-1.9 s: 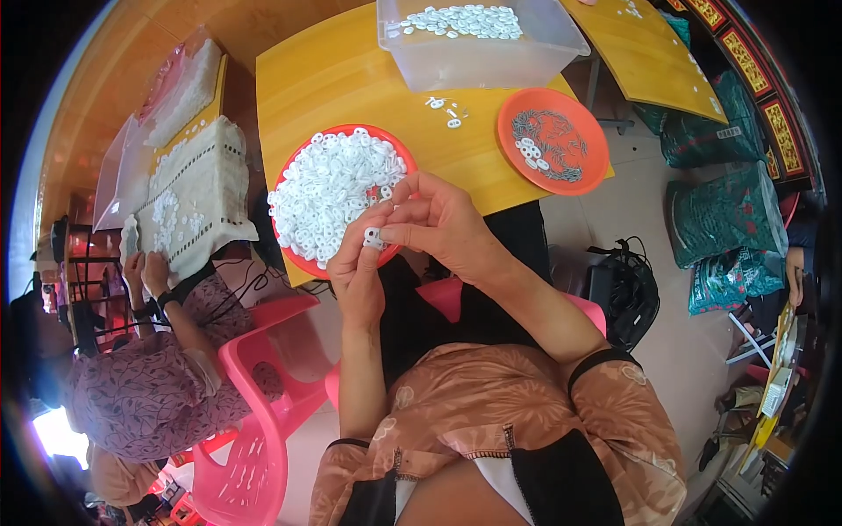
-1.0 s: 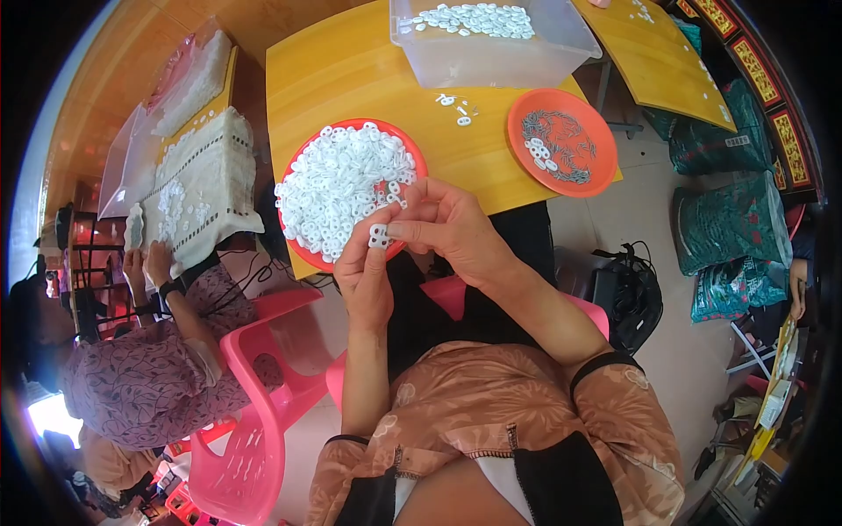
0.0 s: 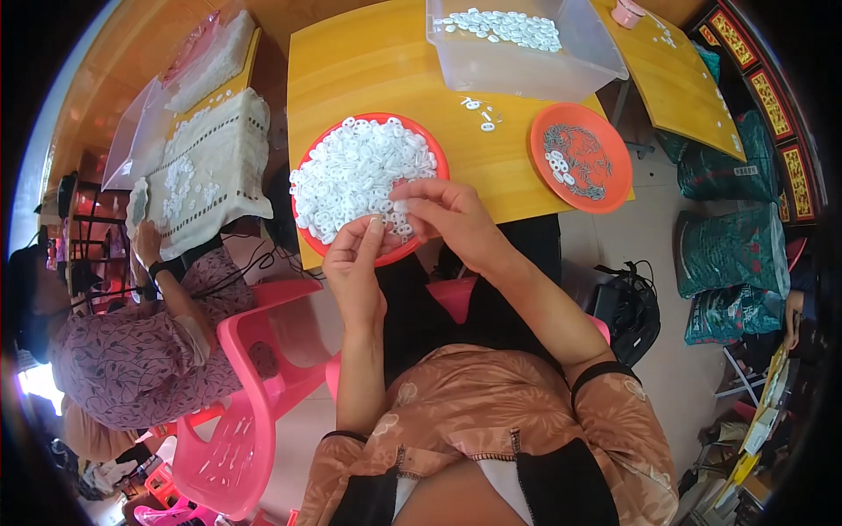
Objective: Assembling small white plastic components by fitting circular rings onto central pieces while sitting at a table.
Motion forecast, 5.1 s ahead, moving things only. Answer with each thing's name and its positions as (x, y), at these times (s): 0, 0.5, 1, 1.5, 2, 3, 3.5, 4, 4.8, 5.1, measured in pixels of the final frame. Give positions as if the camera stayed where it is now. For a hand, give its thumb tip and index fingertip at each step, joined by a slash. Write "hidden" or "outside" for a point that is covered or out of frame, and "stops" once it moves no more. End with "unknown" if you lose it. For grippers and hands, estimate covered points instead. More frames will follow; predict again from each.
small white plastic ring assembly: (378, 220) (381, 224) (386, 225) (402, 224) (382, 232) (377, 231) (378, 225) (380, 225) stops
left hand: (377, 223)/(380, 217) (379, 228)/(383, 222) (385, 229)/(389, 228) (400, 228)/(405, 229) (378, 236)/(382, 233) (374, 236)/(378, 233) (378, 233)/(380, 227) (379, 233)/(387, 207) stops
right hand: (411, 203)/(397, 201) (403, 220)/(403, 211) (407, 221)/(408, 217) (416, 224)/(413, 218) (408, 211)/(398, 190) (399, 219)/(396, 195) (397, 223)/(395, 196) (400, 223)/(405, 198) (396, 215)/(391, 232) (400, 228)/(399, 236)

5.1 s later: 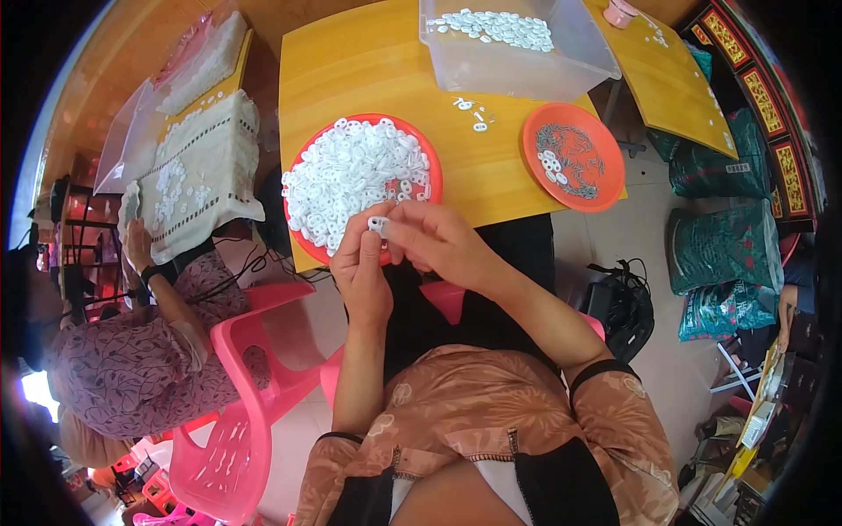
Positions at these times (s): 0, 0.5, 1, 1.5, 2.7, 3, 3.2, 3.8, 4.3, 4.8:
small white plastic ring assembly: (379, 226) (381, 243) (383, 236) (386, 243) hidden hidden hidden hidden hidden hidden
small white plastic central piece: hidden hidden hidden hidden hidden hidden hidden (395, 195) (379, 231) (377, 238)
left hand: (373, 231)/(383, 207) (368, 249)/(392, 218) (369, 239)/(396, 215) (358, 242)/(370, 218) (361, 244)/(369, 232) (362, 244)/(370, 233) (362, 243)/(371, 232) (370, 243)/(373, 229) (379, 242)/(375, 228) (374, 248)/(368, 233)
right hand: (393, 230)/(392, 238) (393, 254)/(403, 242) (395, 249)/(404, 243) (399, 247)/(407, 252) (432, 176)/(430, 173) (424, 175)/(430, 167) (426, 178)/(432, 171) (401, 200)/(403, 205) (386, 230)/(378, 215) (387, 236)/(377, 224)

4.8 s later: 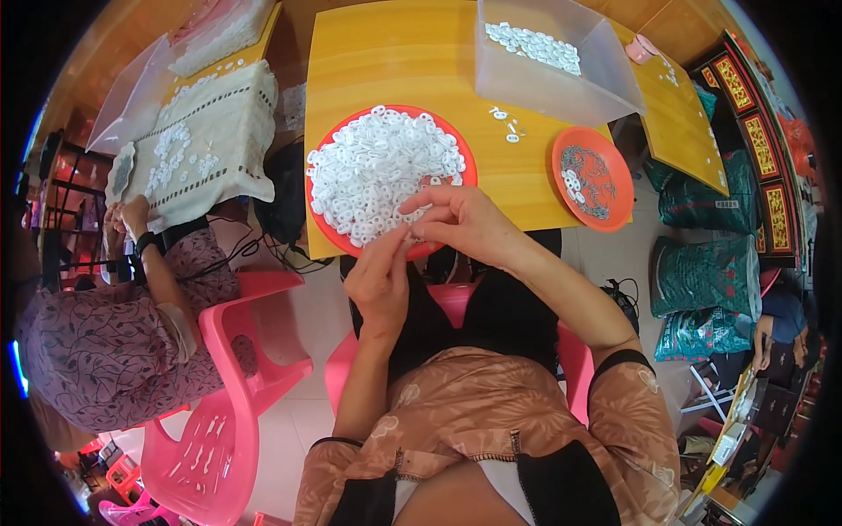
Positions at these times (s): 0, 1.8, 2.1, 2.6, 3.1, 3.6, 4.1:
small white plastic central piece: (412, 231) (387, 228) stops
left hand: (407, 241)/(404, 224) (382, 233)/(388, 228) stops
right hand: (424, 230)/(413, 216) (448, 202)/(454, 199) (441, 201)/(446, 200) (444, 209)/(448, 210) (437, 211)/(439, 208) (410, 223)/(407, 212) (406, 228)/(402, 212)

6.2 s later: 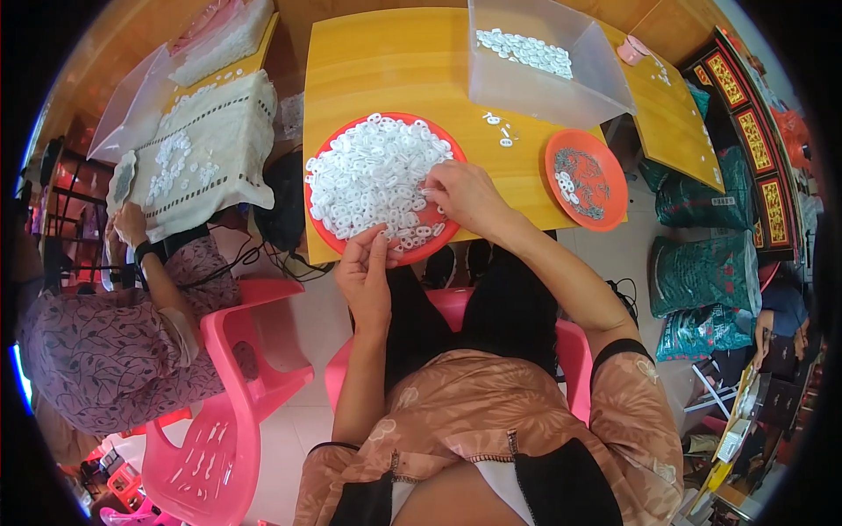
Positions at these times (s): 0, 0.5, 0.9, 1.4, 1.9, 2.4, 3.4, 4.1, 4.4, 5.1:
small white plastic central piece: (385, 230) (387, 233) (386, 233) (390, 234) (393, 233) (395, 231) (399, 247) (388, 248) (393, 244) (388, 253)
white plastic ring: (425, 192) (402, 218) (404, 235) (403, 224) (399, 227) (399, 229) (399, 247) (388, 248) (393, 244) (388, 253)
left hand: (384, 237)/(385, 226) (384, 239)/(385, 227) (381, 242)/(381, 228) (387, 241)/(389, 228) (390, 241)/(391, 228) (392, 240)/(393, 229) (405, 254)/(406, 228) (386, 251)/(391, 231) (391, 250)/(394, 228) (383, 257)/(396, 230)
right hand: (435, 197)/(435, 190) (417, 217)/(411, 215) (413, 233)/(408, 225) (415, 224)/(405, 213) (411, 224)/(400, 216) (411, 226)/(402, 218) (413, 240)/(412, 213) (397, 242)/(400, 259) (403, 250)/(406, 260) (397, 265)/(412, 254)

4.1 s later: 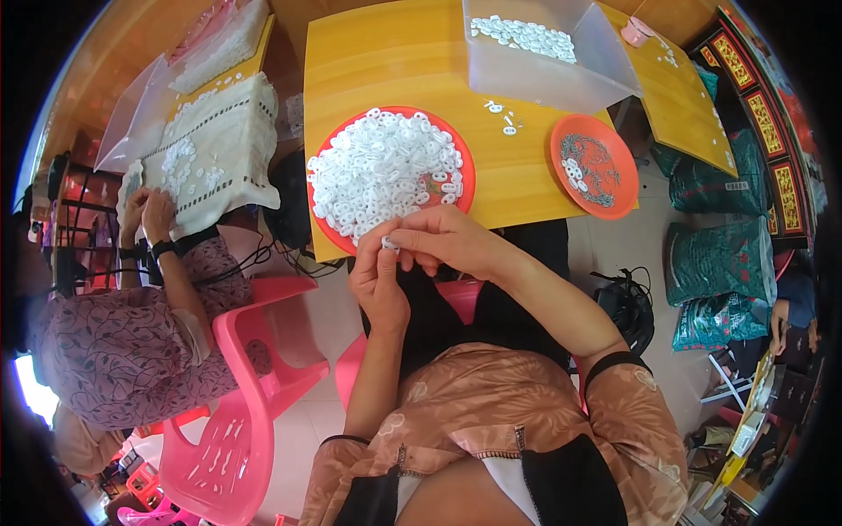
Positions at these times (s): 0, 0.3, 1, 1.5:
right hand: (399, 237)/(402, 254) (405, 244)/(409, 254) (401, 260)/(416, 248) (396, 259)/(409, 247)

